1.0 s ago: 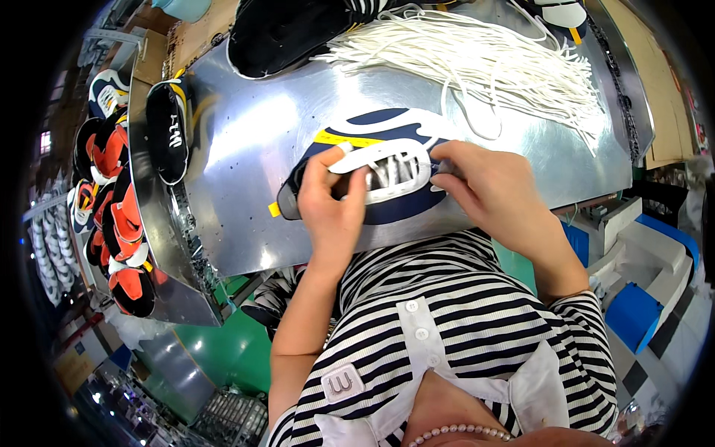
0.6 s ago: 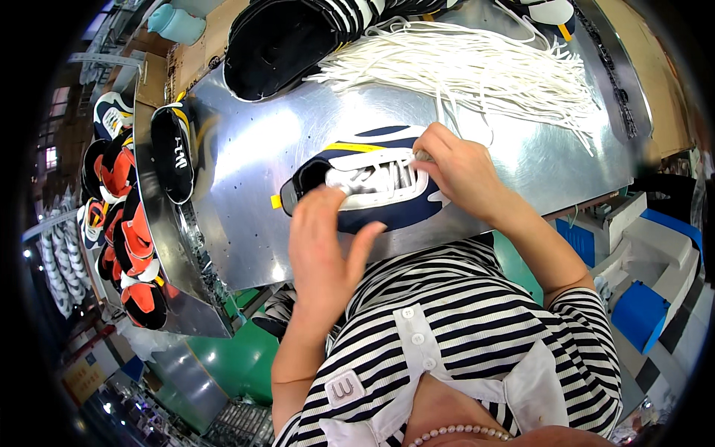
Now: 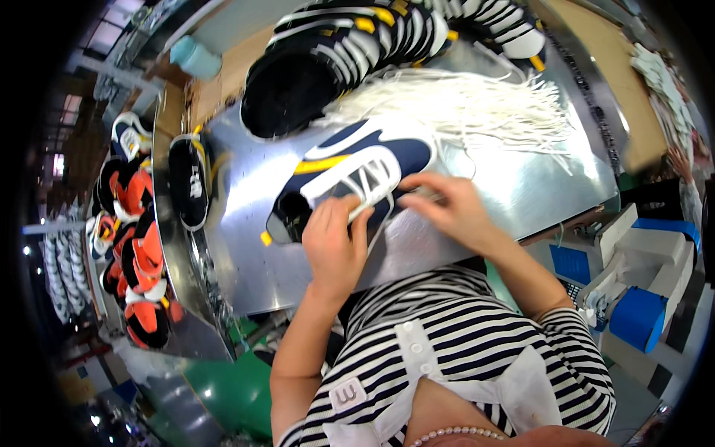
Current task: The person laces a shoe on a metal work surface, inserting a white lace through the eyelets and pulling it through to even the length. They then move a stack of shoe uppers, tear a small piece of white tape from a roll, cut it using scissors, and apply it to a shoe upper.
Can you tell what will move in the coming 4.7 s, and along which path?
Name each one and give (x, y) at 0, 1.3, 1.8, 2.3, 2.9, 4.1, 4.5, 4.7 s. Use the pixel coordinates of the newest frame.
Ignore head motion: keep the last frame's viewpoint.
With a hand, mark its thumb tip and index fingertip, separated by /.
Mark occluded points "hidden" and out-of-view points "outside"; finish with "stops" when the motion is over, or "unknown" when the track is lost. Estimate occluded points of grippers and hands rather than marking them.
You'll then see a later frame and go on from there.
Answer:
navy and white shoe upper with yellow stripe: (352, 181) (358, 204) (358, 202) (361, 202) (360, 208) (362, 220) (354, 230) (353, 229)
white shoelace: (369, 179) (378, 204) (379, 204) (387, 199) (382, 203) (380, 221) (377, 229) (377, 229)
small lacing hook tool with gray handle: (426, 194) (400, 192) (401, 193) (417, 223) (395, 224) hidden (378, 197) (384, 198)
left hand: (368, 211)/(358, 205) (374, 229)/(368, 211) (381, 229)/(368, 213) (381, 221)/(365, 217) (382, 235)/(373, 229) (376, 251)/(370, 235) (364, 221)/(325, 198) (363, 220)/(334, 204)
right hand: (407, 200)/(405, 185) (380, 196)/(380, 188) (381, 199)/(386, 189) (408, 231)/(415, 215) (390, 228)/(398, 220) (416, 115)/(405, 114) (365, 211)/(365, 208) (372, 210)/(371, 194)

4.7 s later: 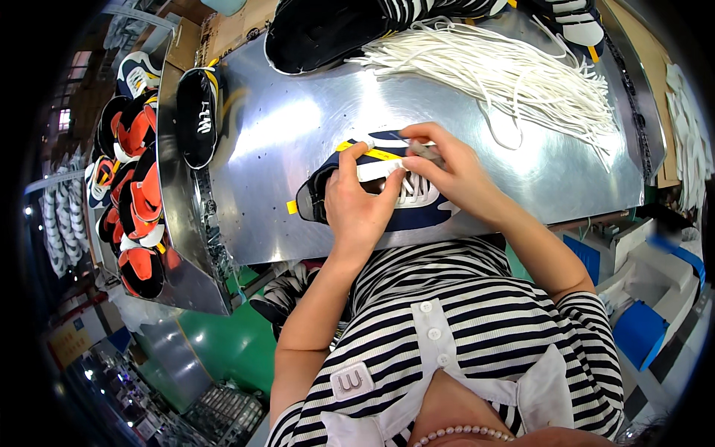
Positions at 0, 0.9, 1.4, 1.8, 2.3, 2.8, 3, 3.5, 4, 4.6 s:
navy and white shoe upper with yellow stripe: (382, 181) (387, 176) (391, 175) (392, 169) (384, 169) (381, 166) (381, 170) (385, 168) (386, 183) (276, 190)
white shoelace: (410, 187) (410, 187) (402, 182) (407, 168) (400, 167) (395, 163) (399, 167) (399, 166) (413, 180) (316, 176)
small lacing hook tool with gray handle: (423, 152) (433, 149) (424, 179) (416, 204) (424, 195) (417, 184) (424, 202) (428, 168) (432, 136) (377, 139)
left hand: (394, 173)/(363, 151) (389, 174)/(358, 143) (392, 185)/(374, 148) (377, 159)/(363, 138) (383, 206)/(375, 189) (390, 195)/(375, 185) (390, 196)/(375, 185) (396, 210)/(393, 191) (390, 236)/(380, 214) (247, 204)/(243, 181)
right hand: (409, 163)/(408, 145) (428, 159)/(425, 143) (412, 177)/(398, 164) (404, 218)/(396, 212) (400, 201)/(404, 197) (400, 188)/(404, 176) (416, 205)/(422, 198) (407, 200)/(415, 196) (424, 145)/(426, 129) (380, 149)/(373, 143)

